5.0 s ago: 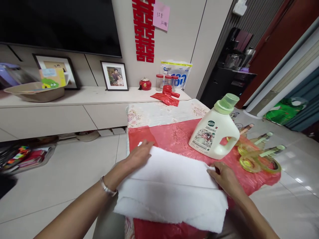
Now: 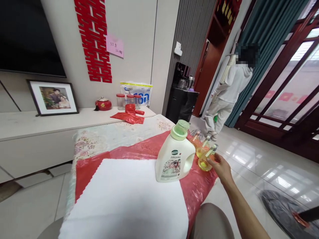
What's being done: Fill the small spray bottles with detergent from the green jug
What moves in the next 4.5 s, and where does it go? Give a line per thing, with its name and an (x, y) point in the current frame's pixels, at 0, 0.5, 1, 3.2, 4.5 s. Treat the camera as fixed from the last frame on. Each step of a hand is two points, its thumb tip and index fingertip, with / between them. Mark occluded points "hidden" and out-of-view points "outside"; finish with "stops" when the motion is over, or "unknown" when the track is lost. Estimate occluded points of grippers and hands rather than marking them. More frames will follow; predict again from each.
translucent green jug cap: (182, 127) (182, 127) (182, 127) (96, 150) (95, 151)
yellow spray bottle body: (205, 162) (206, 162) (199, 164) (205, 161) (164, 213)
grey and green spray head: (212, 150) (213, 150) hidden (213, 150) (181, 181)
right hand: (208, 157)/(210, 153) (214, 156)/(218, 148) (193, 145)/(198, 130) (209, 156)/(212, 150) (168, 200)/(171, 188)

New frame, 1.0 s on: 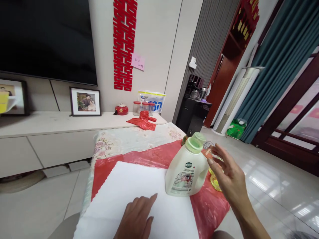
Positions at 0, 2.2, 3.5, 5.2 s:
translucent green jug cap: (198, 140) (114, 152) stops
yellow spray bottle body: (216, 181) (219, 179) (176, 230) hidden
grey and green spray head: hidden (229, 167) (197, 196) (141, 155)
left hand: (147, 214)/(157, 196) (119, 153)/(110, 148) outside/(170, 204) unknown
right hand: (210, 160)/(215, 144) (225, 174)/(228, 167) (183, 216)/(186, 203) (137, 157)/(141, 156)

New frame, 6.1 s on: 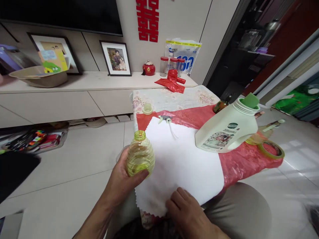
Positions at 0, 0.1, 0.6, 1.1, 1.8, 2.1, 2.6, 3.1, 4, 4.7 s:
white cloth: (174, 163) (177, 163) (195, 141) stops
yellow spray bottle body: (140, 157) (143, 157) (174, 133) (222, 135) (289, 130) (283, 122) (283, 117) (288, 112) (288, 107) (291, 95)
left hand: (149, 166)/(140, 145) (152, 168)/(143, 146) (180, 144)/(172, 122) (240, 153)/(219, 123) (195, 170)/(201, 156) (194, 170)/(198, 157) stops
right hand: (170, 209)/(169, 211) (171, 207)/(170, 212) (235, 160)/(231, 160) (234, 168)/(244, 141) (272, 136)/(300, 111) (272, 130)/(295, 102) (287, 128)/(294, 98) (299, 124)/(290, 94) outside/(281, 91) outside/(275, 88)

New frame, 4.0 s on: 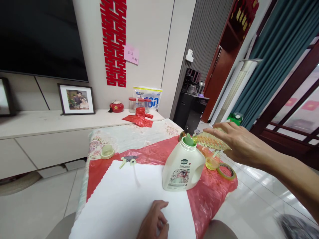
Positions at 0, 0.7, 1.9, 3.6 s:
yellow spray bottle body: (211, 141) (208, 134) (207, 186) (117, 170)
left hand: (166, 225)/(168, 206) (165, 225)/(168, 206) (166, 235)/(169, 203) (123, 181)/(105, 166)
right hand: (229, 145)/(204, 131) (225, 133)/(199, 130) (212, 203)/(210, 156) unknown

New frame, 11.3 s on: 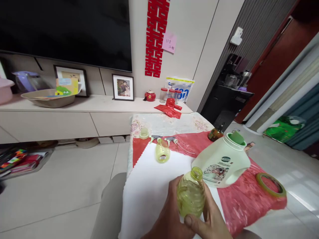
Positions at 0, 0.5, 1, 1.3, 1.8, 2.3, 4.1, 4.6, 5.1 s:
yellow spray bottle body: (191, 194) (265, 188) (270, 157) (266, 153) (269, 146) (269, 142) (254, 191) (194, 192) (195, 196)
grey and green spray head: (171, 140) (171, 140) (171, 140) (171, 140) (171, 140) (171, 140) (173, 139) (175, 136) (176, 132)
left hand: (205, 229)/(188, 177) (183, 190)/(185, 177) (179, 191)/(183, 181) (179, 191)/(183, 182) (178, 191)/(183, 182) (178, 192)/(183, 183) (171, 139)/(173, 139) (179, 143)/(179, 139) (176, 134)/(177, 136)
right hand: (188, 215)/(193, 173) (257, 198)/(266, 171) (264, 166)/(271, 143) (267, 160)/(268, 138) (279, 157)/(267, 132) (292, 152)/(265, 128) (262, 208)/(256, 162) (200, 208)/(190, 178) (201, 205)/(193, 181)

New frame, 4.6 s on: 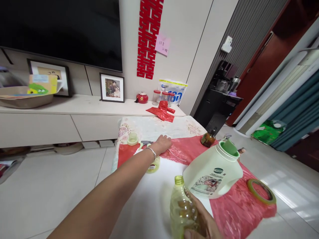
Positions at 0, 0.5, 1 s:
yellow spray bottle body: (184, 211) (186, 215) (182, 222)
grey and green spray head: (166, 142) (168, 138) (167, 132)
left hand: (171, 149)/(171, 145) (168, 140)/(169, 142) (168, 138)/(166, 141)
right hand: (190, 234)/(181, 191) (192, 229)/(184, 194) (188, 226)/(181, 197)

